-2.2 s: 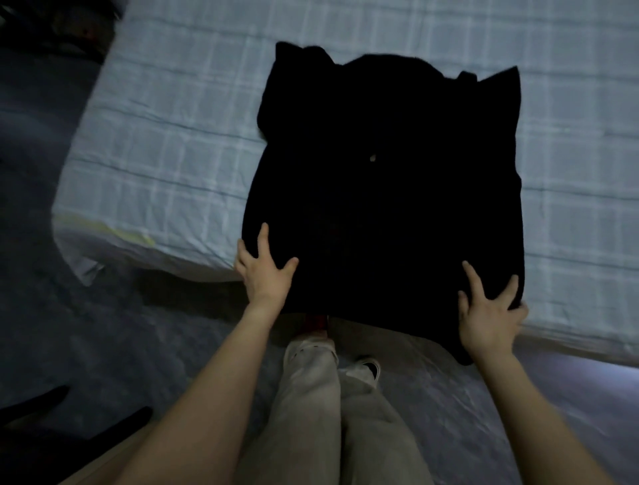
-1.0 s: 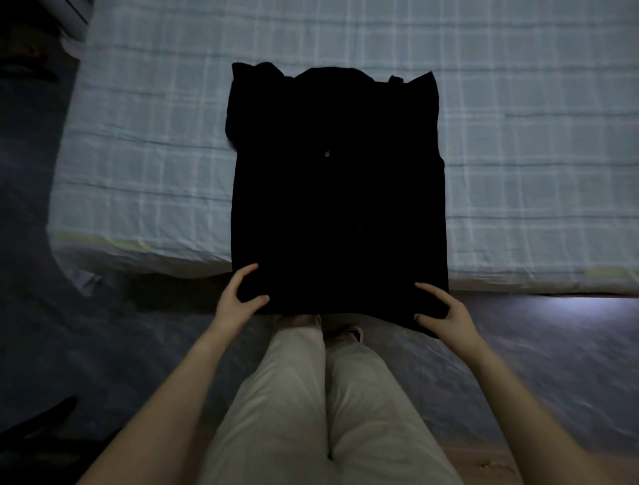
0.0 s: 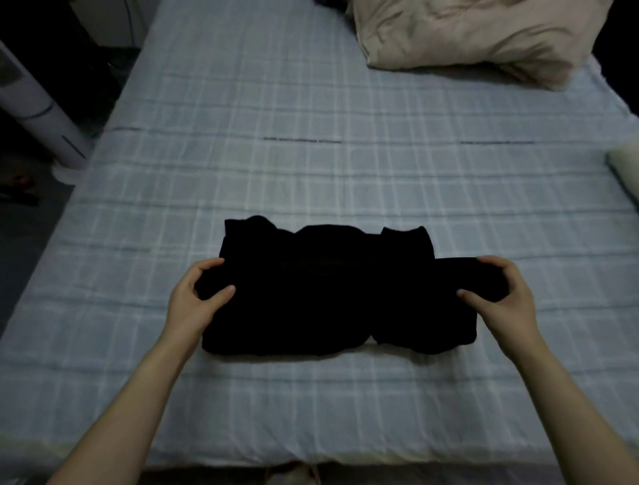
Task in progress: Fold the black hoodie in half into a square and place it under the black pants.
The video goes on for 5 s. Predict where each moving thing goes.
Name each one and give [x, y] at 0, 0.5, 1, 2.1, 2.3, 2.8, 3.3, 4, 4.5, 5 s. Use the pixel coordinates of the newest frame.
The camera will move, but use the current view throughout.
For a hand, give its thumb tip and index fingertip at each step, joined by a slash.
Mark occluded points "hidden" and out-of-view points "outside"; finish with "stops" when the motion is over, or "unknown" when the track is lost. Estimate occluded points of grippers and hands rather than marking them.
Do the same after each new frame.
black hoodie: [339, 290] [329, 286] [332, 280] [339, 277] [344, 277] [354, 275] [341, 277] [341, 277] [326, 272] [375, 256]
left hand: [234, 290]/[226, 263] [260, 255]/[251, 233] [268, 265]/[248, 236] [307, 219]/[302, 215] [283, 219]/[290, 215] [282, 214]/[270, 214] [307, 243]/[307, 226] [243, 252]/[236, 229] [254, 259]/[242, 218] [418, 263]/[423, 214]
right hand: [458, 294]/[475, 263] [409, 274]/[423, 256] [412, 281]/[424, 262] [377, 223]/[376, 212] [402, 229]/[392, 222] [421, 214]/[425, 218] [355, 244]/[351, 228] [316, 262]/[314, 239] [314, 259]/[313, 238] [429, 288]/[432, 266]

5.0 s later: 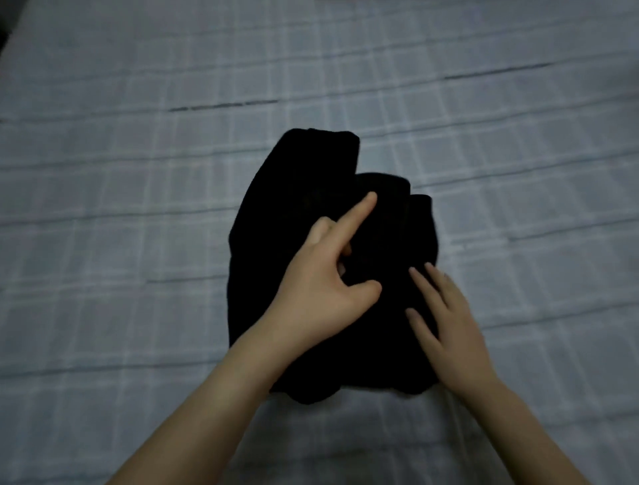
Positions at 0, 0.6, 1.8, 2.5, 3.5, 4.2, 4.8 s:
black hoodie: [329, 260] [348, 273] [376, 288] [366, 281] [375, 279] [362, 281] [367, 288]
left hand: [372, 279]/[371, 191] [441, 297]/[440, 236] [333, 259]/[339, 237] [291, 200]/[292, 205] [286, 216]/[286, 228] [357, 268]/[325, 224] [340, 334]/[282, 261]
right hand: [407, 307]/[411, 269] [456, 289]/[451, 260] [413, 274]/[413, 236] [401, 272]/[423, 233] [323, 321]/[323, 279] [378, 283]/[392, 245] [404, 316]/[428, 262]

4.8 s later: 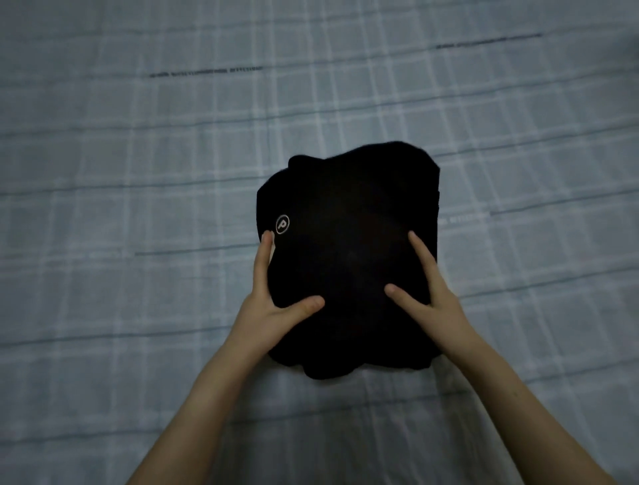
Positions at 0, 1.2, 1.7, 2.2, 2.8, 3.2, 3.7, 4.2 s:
black hoodie: [349, 258] hidden hidden hidden hidden outside outside outside

